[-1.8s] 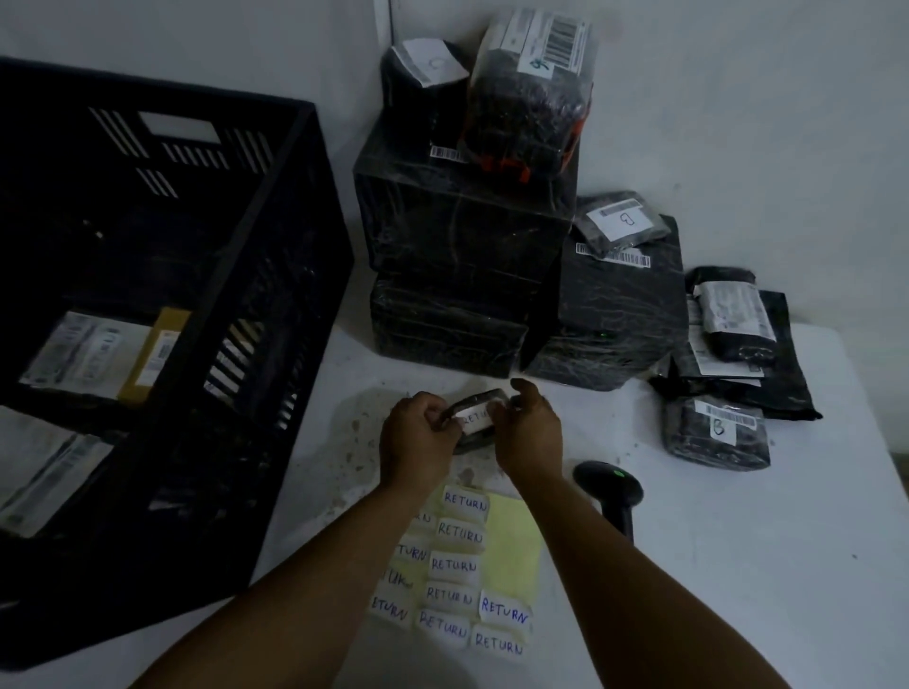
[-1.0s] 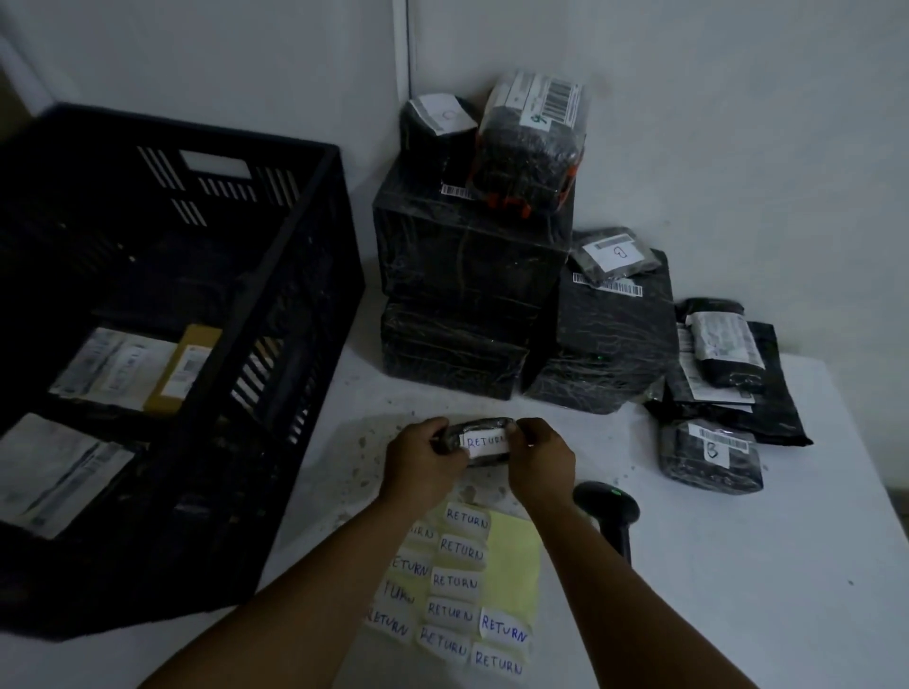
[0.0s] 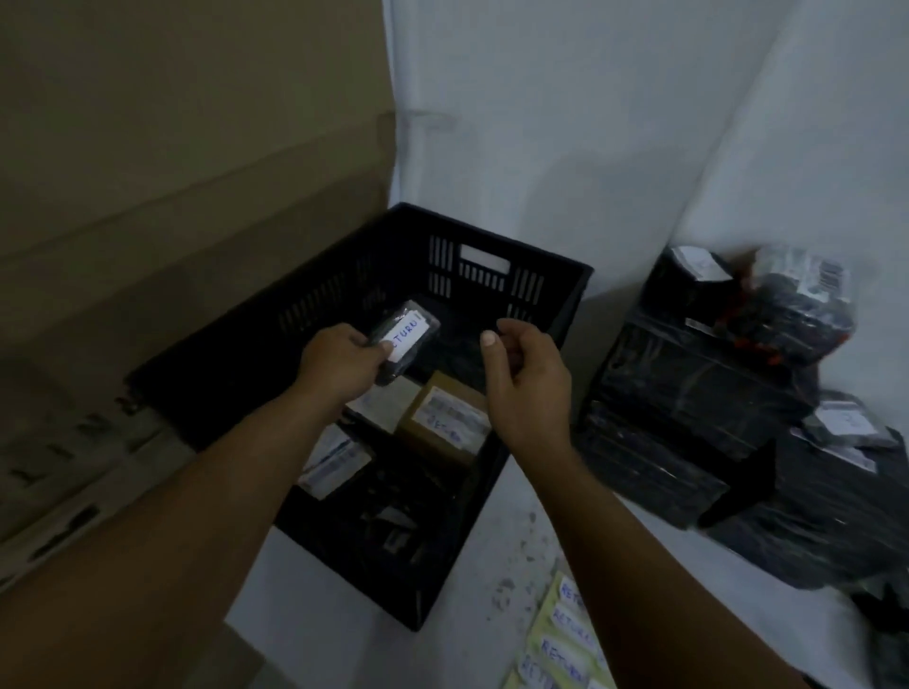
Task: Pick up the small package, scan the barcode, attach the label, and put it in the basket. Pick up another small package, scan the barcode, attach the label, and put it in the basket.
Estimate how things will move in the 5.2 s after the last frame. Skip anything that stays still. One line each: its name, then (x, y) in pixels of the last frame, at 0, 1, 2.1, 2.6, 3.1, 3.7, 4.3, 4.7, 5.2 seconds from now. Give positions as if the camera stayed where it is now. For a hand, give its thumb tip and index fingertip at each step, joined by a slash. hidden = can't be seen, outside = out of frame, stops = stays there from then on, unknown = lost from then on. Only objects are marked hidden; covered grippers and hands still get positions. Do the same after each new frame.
small slim dark wrapped package: (403, 337) (396, 392) stops
small gray wrapped package marked B: outside outside outside outside (767, 603) (656, 551) stops
black handheld barcode scanner: outside outside outside outside outside outside (749, 663) (741, 652) (738, 652)
left hand: (390, 340)/(374, 352) (436, 345)/(419, 333) (699, 643)/(697, 615) (691, 650)/(696, 621) (757, 585)/(734, 562) (641, 543)/(621, 497) (631, 569)/(628, 513) (632, 578)/(625, 517) (629, 578)/(629, 521)
right hand: (494, 334)/(498, 326) (502, 351)/(506, 336) outside outside (812, 633)/(832, 645) outside (731, 682)/outside (720, 679)/outside (723, 682)/outside

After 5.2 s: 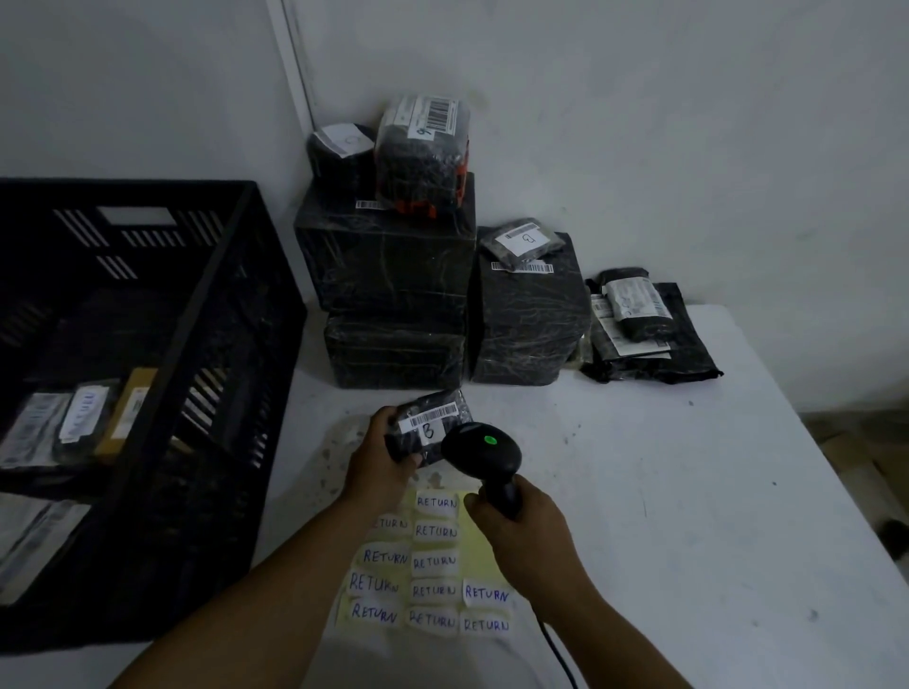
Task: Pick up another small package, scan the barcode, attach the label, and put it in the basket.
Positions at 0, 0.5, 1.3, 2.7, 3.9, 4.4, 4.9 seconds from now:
black handheld barcode scanner: (490, 465) (558, 457) (563, 462) (559, 454) stops
white RETURN sticker: (487, 594) (487, 594) (487, 594) (488, 544) (425, 421) stops
left hand: (417, 456)/(402, 409) (413, 439)/(390, 407) (423, 519)/(419, 494) (446, 568)/(446, 532) (413, 421)/(406, 408) (420, 426)/(395, 407) (409, 430)/(388, 401)
right hand: (471, 498)/(490, 517) (548, 472)/(563, 476) (554, 481)/(595, 463) (493, 544)/(500, 551) (436, 409)/(449, 404) (445, 396)/(450, 406) (454, 402)/(456, 398)

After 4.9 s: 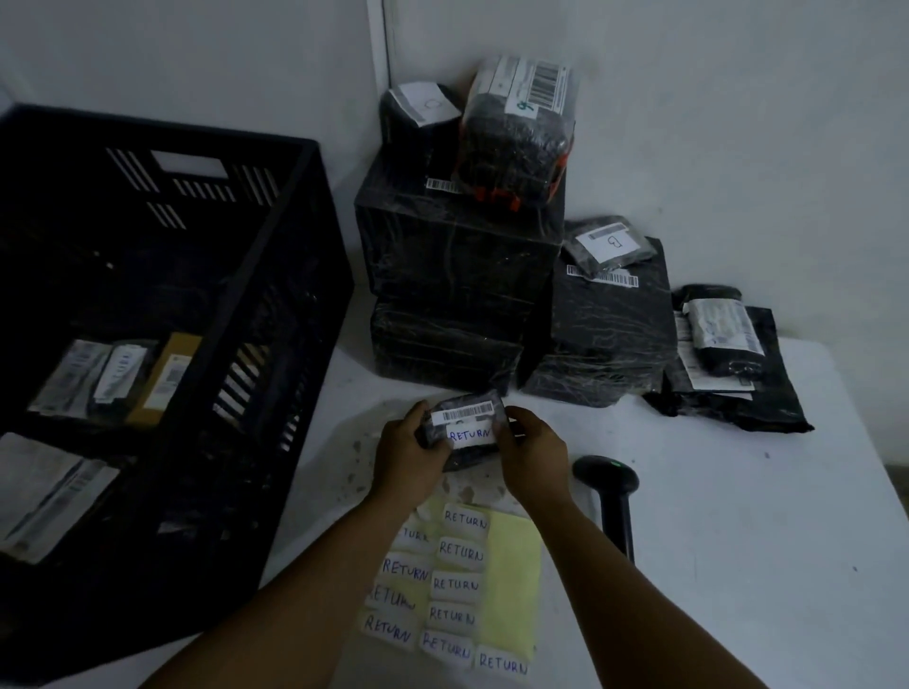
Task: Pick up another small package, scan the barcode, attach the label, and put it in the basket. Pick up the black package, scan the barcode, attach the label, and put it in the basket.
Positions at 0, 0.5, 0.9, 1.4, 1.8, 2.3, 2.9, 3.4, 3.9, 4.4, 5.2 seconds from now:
small gray wrapped package marked B: (464, 429) (426, 345) (158, 271) (36, 341) (74, 365) stops
black rolled package with white shipping label: (720, 330) (720, 330) (720, 330) (720, 330) (720, 330) (720, 330) (720, 330) (720, 330) (725, 328) (757, 337) (656, 453)
white RETURN sticker: (469, 435) (423, 364) (106, 294) (28, 343) (75, 361) (45, 370) outside hidden hidden hidden hidden
left hand: (447, 439)/(428, 401) (394, 331)/(365, 291) (84, 268)/(52, 235) outside (52, 403)/(48, 403) (28, 314)/(7, 314) (388, 336)/(378, 320) (537, 444)/(534, 415) (548, 454)/(538, 420) (543, 451)/(538, 419) (516, 436)/(511, 409)
right hand: (500, 418)/(502, 410) (477, 350)/(484, 328) (208, 254)/(231, 226) (61, 267)/(90, 235) (81, 266)/(107, 259) (95, 246)/(95, 251) (466, 362)/(458, 369) (664, 405)/(653, 411) (741, 356)/(726, 384) (767, 357)/(762, 373) (695, 511)/(744, 498)

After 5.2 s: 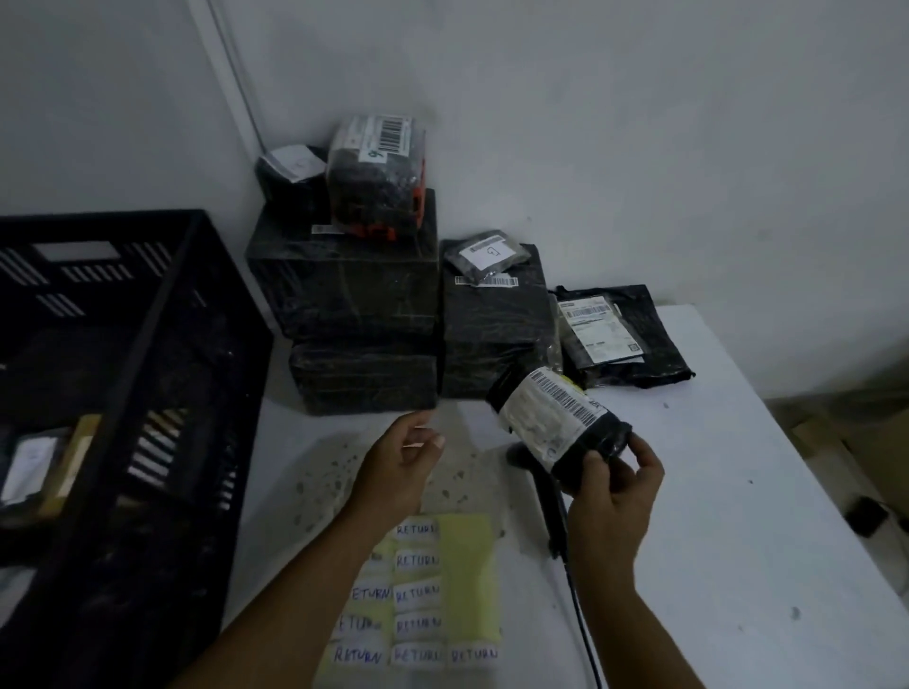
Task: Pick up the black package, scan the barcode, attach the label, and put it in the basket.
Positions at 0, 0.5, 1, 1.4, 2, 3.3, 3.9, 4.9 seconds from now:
black handheld barcode scanner: (544, 490) (544, 490) (539, 469) (502, 473) (474, 486) (476, 488) (476, 488) (534, 476)
black rolled package with white shipping label: (558, 419) (440, 467) (415, 461) (405, 439) (405, 441) (404, 443) (404, 444) (410, 456)
left hand: (439, 435)/(432, 412) (396, 442)/(401, 439) (382, 455)/(366, 438) (369, 466)/(350, 418) (363, 468)/(344, 419) (359, 465)/(340, 422) (358, 464)/(344, 422) (360, 469)/(345, 442)
right hand: (593, 458)/(626, 435) (498, 470)/(500, 432) (532, 489)/(544, 499) (490, 510)/(502, 516) (467, 530)/(478, 536) (470, 533)/(477, 535) (470, 534)/(476, 529) (526, 502)/(546, 491)

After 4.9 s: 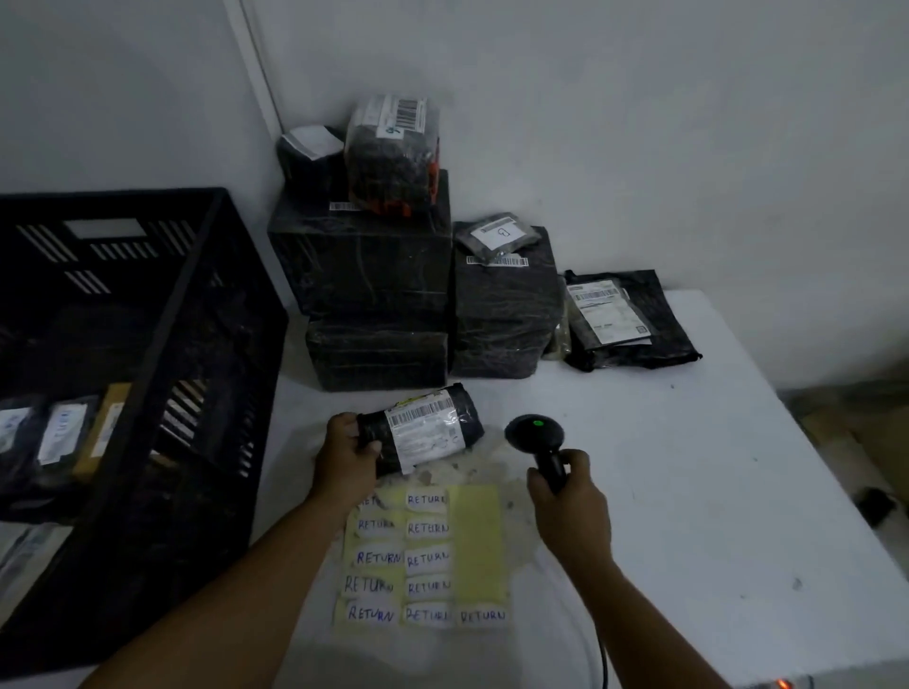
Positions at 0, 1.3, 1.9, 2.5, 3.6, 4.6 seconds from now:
black handheld barcode scanner: (541, 448) (573, 455) stops
white RETURN sticker: (481, 615) hidden hidden (475, 525) (409, 422) (416, 426)
left hand: (372, 441)/(358, 416) (453, 575)/(457, 550) (453, 607)/(457, 546) (464, 557)/(444, 501) (402, 428)/(394, 421) (403, 425)/(391, 422)
right hand: (534, 472)/(553, 461) (467, 608)/(468, 589) (482, 609)/(482, 613) (494, 519)/(482, 517) (422, 418)/(426, 400) (426, 421)/(459, 392)

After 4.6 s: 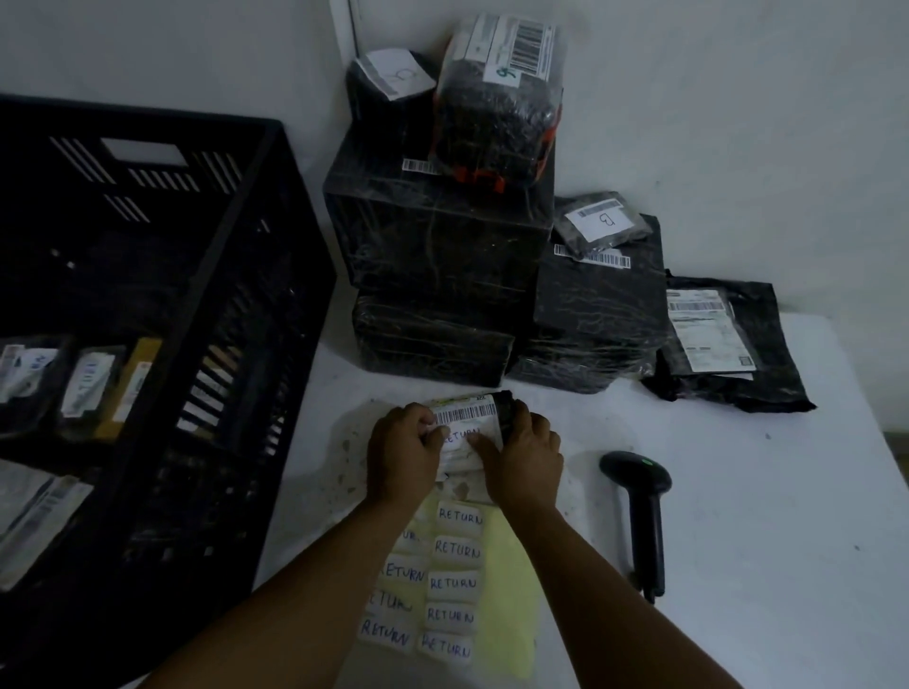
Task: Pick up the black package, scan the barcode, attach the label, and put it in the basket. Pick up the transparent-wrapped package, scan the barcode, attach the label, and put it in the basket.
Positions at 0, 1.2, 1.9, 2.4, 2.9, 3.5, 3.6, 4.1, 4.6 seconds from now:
black rolled package with white shipping label: (466, 430) (429, 377) (58, 301) (104, 280) (119, 274) (115, 274) (115, 274) (115, 274) hidden
white RETURN sticker: (462, 436) (421, 400) outside (62, 272) (67, 268) outside outside hidden hidden
left hand: (446, 430)/(433, 423) (366, 372)/(345, 334) outside (25, 283)/outside (46, 281)/(10, 302) (216, 250)/(216, 243) (298, 280)/(295, 264) (517, 458)/(512, 422) (557, 460)/(536, 416)
right hand: (473, 430)/(514, 401) (474, 390)/(509, 348) (86, 327)/(102, 279) (95, 318)/(106, 285) (96, 319)/(103, 287) (341, 373)/(329, 358) (421, 395)/(416, 382) (619, 438)/(613, 425) (729, 376)/(732, 373)

